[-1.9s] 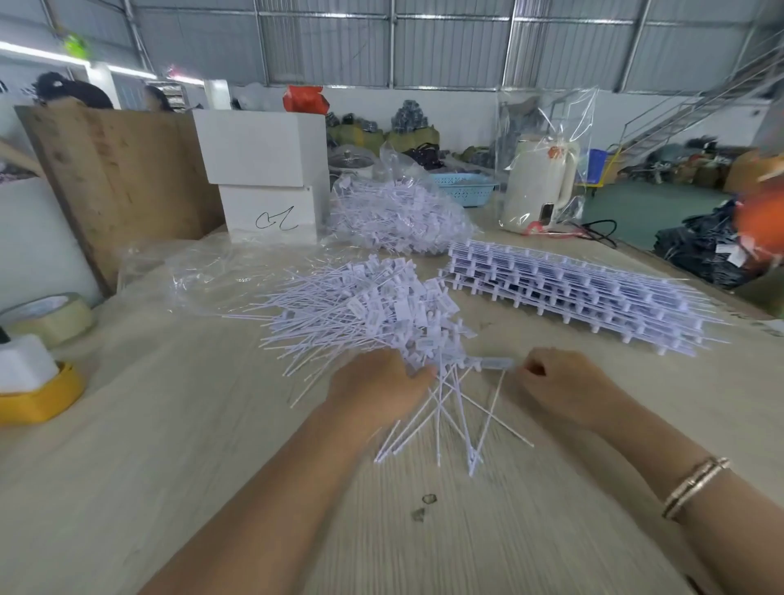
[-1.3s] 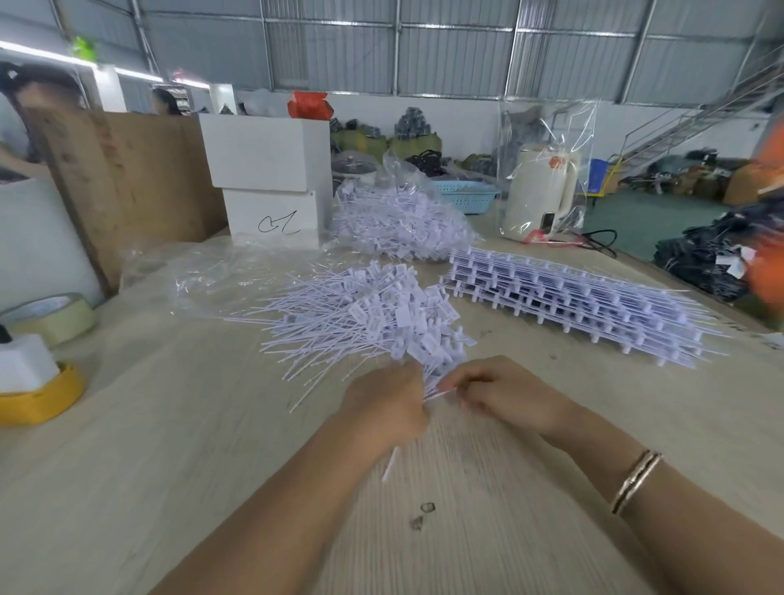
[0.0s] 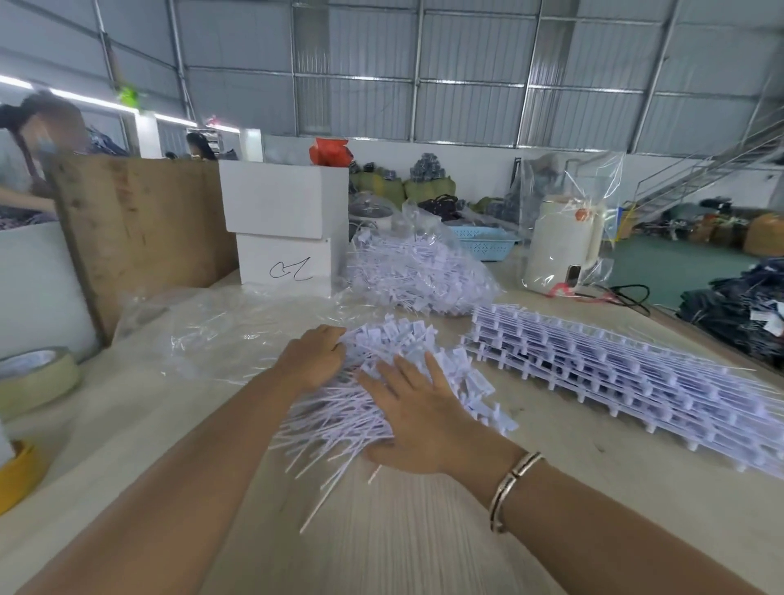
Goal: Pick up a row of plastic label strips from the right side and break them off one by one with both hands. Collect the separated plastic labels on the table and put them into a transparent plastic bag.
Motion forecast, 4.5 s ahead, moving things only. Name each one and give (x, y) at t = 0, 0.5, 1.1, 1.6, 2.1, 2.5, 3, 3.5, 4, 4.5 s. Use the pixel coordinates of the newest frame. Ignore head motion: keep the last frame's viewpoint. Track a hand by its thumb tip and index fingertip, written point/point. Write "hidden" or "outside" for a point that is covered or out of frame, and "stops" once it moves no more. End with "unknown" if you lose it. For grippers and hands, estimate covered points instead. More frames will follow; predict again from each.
clear plastic bag: (220, 329) (220, 329) (220, 329) (238, 340) (233, 374) (216, 397) (195, 411) (194, 421) stops
pile of white plastic label ties: (392, 386) (438, 423) (461, 427) (461, 428) (454, 424) (459, 427) (462, 423) (470, 426) (483, 423) (477, 424)
left hand: (341, 342)/(343, 328) (392, 364)/(384, 385) (378, 327)/(391, 334) (354, 334)/(373, 330) (247, 371)/(249, 360) (303, 328)/(304, 344) (268, 342)/(270, 356) (355, 379)/(353, 336) (479, 490)/(453, 412) (459, 459)/(460, 416)
right hand: (360, 441)/(356, 361) (412, 484)/(413, 422) (420, 505)/(423, 421) (414, 511)/(422, 428) (421, 491)/(388, 394) (406, 487)/(369, 388) (404, 482)/(395, 421) (448, 492)/(404, 385) (494, 473)/(474, 483) (497, 486)/(504, 500)

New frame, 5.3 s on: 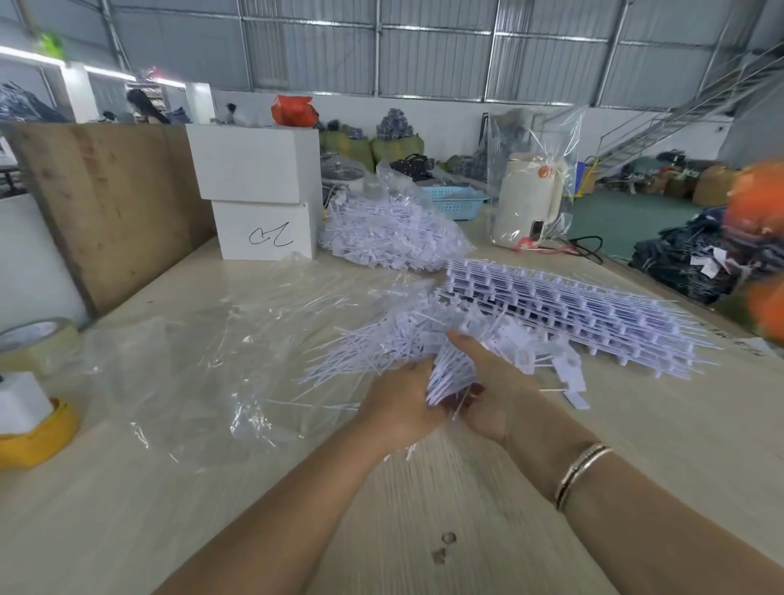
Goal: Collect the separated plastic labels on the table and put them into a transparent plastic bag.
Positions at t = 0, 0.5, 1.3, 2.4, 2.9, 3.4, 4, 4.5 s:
clear plastic bag: (220, 371) (220, 371) (220, 371) (229, 340) (236, 323) (217, 335) (230, 354) (230, 354)
pile of white plastic label ties: (429, 346) (400, 341) (398, 338) (441, 335) (441, 335) (441, 335) (422, 345) (418, 343)
bunch of white plastic label ties: (472, 356) (486, 378) (536, 365) (358, 339) (282, 326) (221, 316) (229, 322) (229, 322)
left hand: (457, 400)/(448, 364) (467, 377)/(452, 356) (432, 366)/(424, 337) (314, 266)/(333, 263) (354, 317)/(379, 300) (286, 307)/(308, 302) (432, 386)/(435, 382) (421, 393)/(414, 384)
right hand: (436, 335)/(433, 359) (473, 363)/(462, 374) (523, 338)/(510, 346) (326, 322)/(354, 321) unknown

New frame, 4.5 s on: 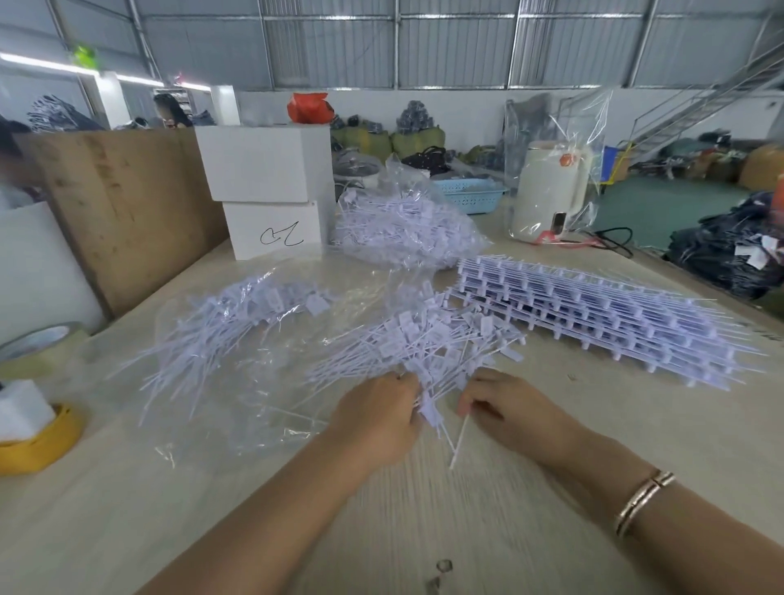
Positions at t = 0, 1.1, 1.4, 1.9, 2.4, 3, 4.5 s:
pile of white plastic label ties: (423, 346) (429, 355) (420, 350) (429, 349) (427, 347) (425, 333) (391, 321)
left hand: (420, 401)/(414, 391) (379, 328)/(347, 326) (378, 334)/(345, 323) (411, 364)/(411, 331) (397, 358)/(393, 338) (421, 379)/(375, 361) (419, 356)/(398, 366)
right hand: (474, 403)/(457, 412) (492, 378)/(490, 380) (447, 364)/(452, 357) (466, 425)/(461, 381) (471, 398)/(474, 411) (398, 351)/(397, 369) (446, 327)/(456, 348)

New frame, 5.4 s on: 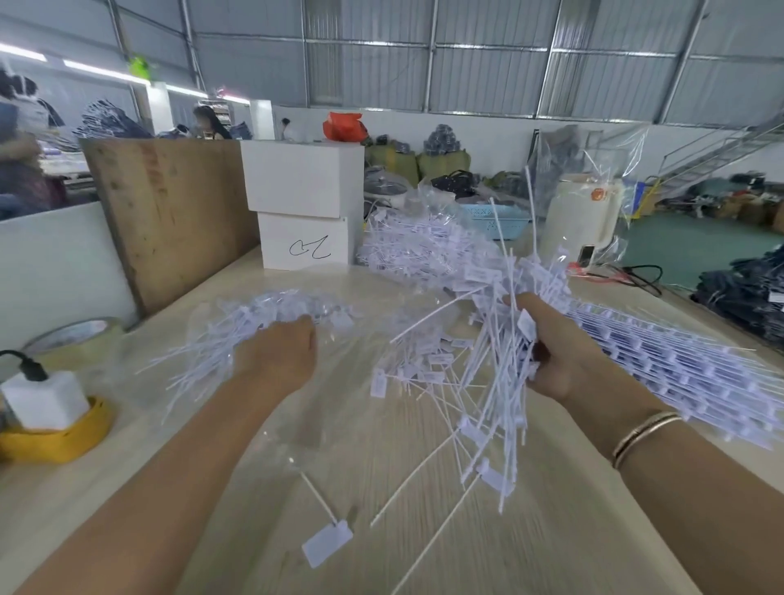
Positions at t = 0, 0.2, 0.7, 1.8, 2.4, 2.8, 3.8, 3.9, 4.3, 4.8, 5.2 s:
clear plastic bag: (251, 374) (257, 370) (279, 345) (254, 342) (233, 348) (237, 356) (244, 361) (246, 360) (251, 354) (248, 340) (245, 344)
pile of white plastic label ties: (423, 356) (423, 356) (423, 356) (423, 356) (423, 356) (423, 356) (423, 356) (423, 356) (425, 357) (422, 367) (432, 386)
bunch of white plastic label ties: (508, 343) (493, 350) (384, 368) hidden (238, 326) (244, 322) (244, 322) hidden hidden hidden hidden
left hand: (303, 324)/(302, 332) (345, 317)/(331, 290) (296, 224)/(326, 249) (349, 249)/(366, 279) (337, 278)/(329, 321) (326, 306)/(326, 334) (288, 369)/(296, 381) (291, 368)/(301, 379) (276, 370)/(274, 341) (299, 338)/(309, 347) (289, 330)/(299, 336)
right hand: (498, 303)/(496, 314) (485, 310)/(479, 318) (370, 346)/(373, 356) unknown

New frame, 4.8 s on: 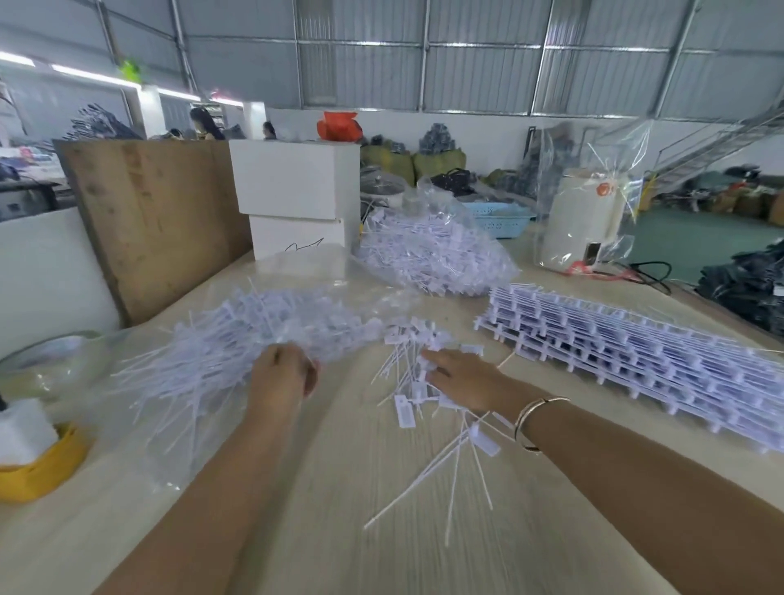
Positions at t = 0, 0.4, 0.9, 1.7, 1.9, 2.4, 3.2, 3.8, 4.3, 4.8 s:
clear plastic bag: (239, 356) (235, 361) (239, 374) stops
pile of white plastic label ties: (426, 374) (437, 395) (453, 412) (438, 402) (436, 399) (436, 414) (416, 391) (428, 400) (441, 405) (450, 413)
left hand: (295, 350)/(306, 361) (284, 342)/(294, 350) (484, 514)/(408, 427) (447, 448)/(396, 376) (452, 443)/(396, 379) (499, 486)/(436, 390) (420, 440)/(381, 380) (436, 427)/(385, 391) (413, 425)/(386, 392) (449, 413)/(440, 387)
right hand: (426, 370)/(421, 348) (374, 361)/(369, 347) (420, 340)/(430, 342) (491, 374)/(484, 361) (498, 385)/(489, 390) (531, 482)/(518, 450) (501, 395)/(504, 405) (502, 430)/(532, 448) (502, 410)/(529, 436) (433, 375)/(436, 382)

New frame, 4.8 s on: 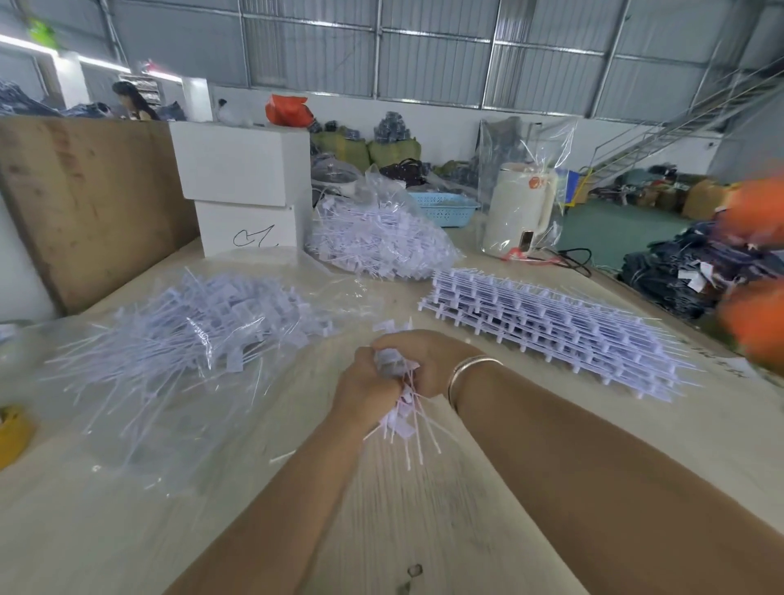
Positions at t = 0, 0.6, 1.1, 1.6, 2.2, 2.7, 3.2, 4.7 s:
clear plastic bag: (190, 353) (190, 353) (186, 345) (193, 325) (180, 337) (145, 310) (156, 335) (171, 342)
pile of white plastic label ties: (398, 386) (397, 376) (431, 338) (346, 333) (292, 353) (258, 327) (228, 305) hidden
left hand: (392, 381)/(385, 359) (385, 364)/(401, 366) (248, 362)/(243, 351) (209, 270)/(184, 236) (227, 248)/(242, 259) (289, 281)/(293, 293) (260, 348)/(251, 324) (224, 374)/(202, 359)
right hand: (377, 349)/(379, 354) (376, 352)/(377, 359) (397, 313)/(405, 327) (309, 320)/(320, 327) (274, 383)/(280, 380) unknown

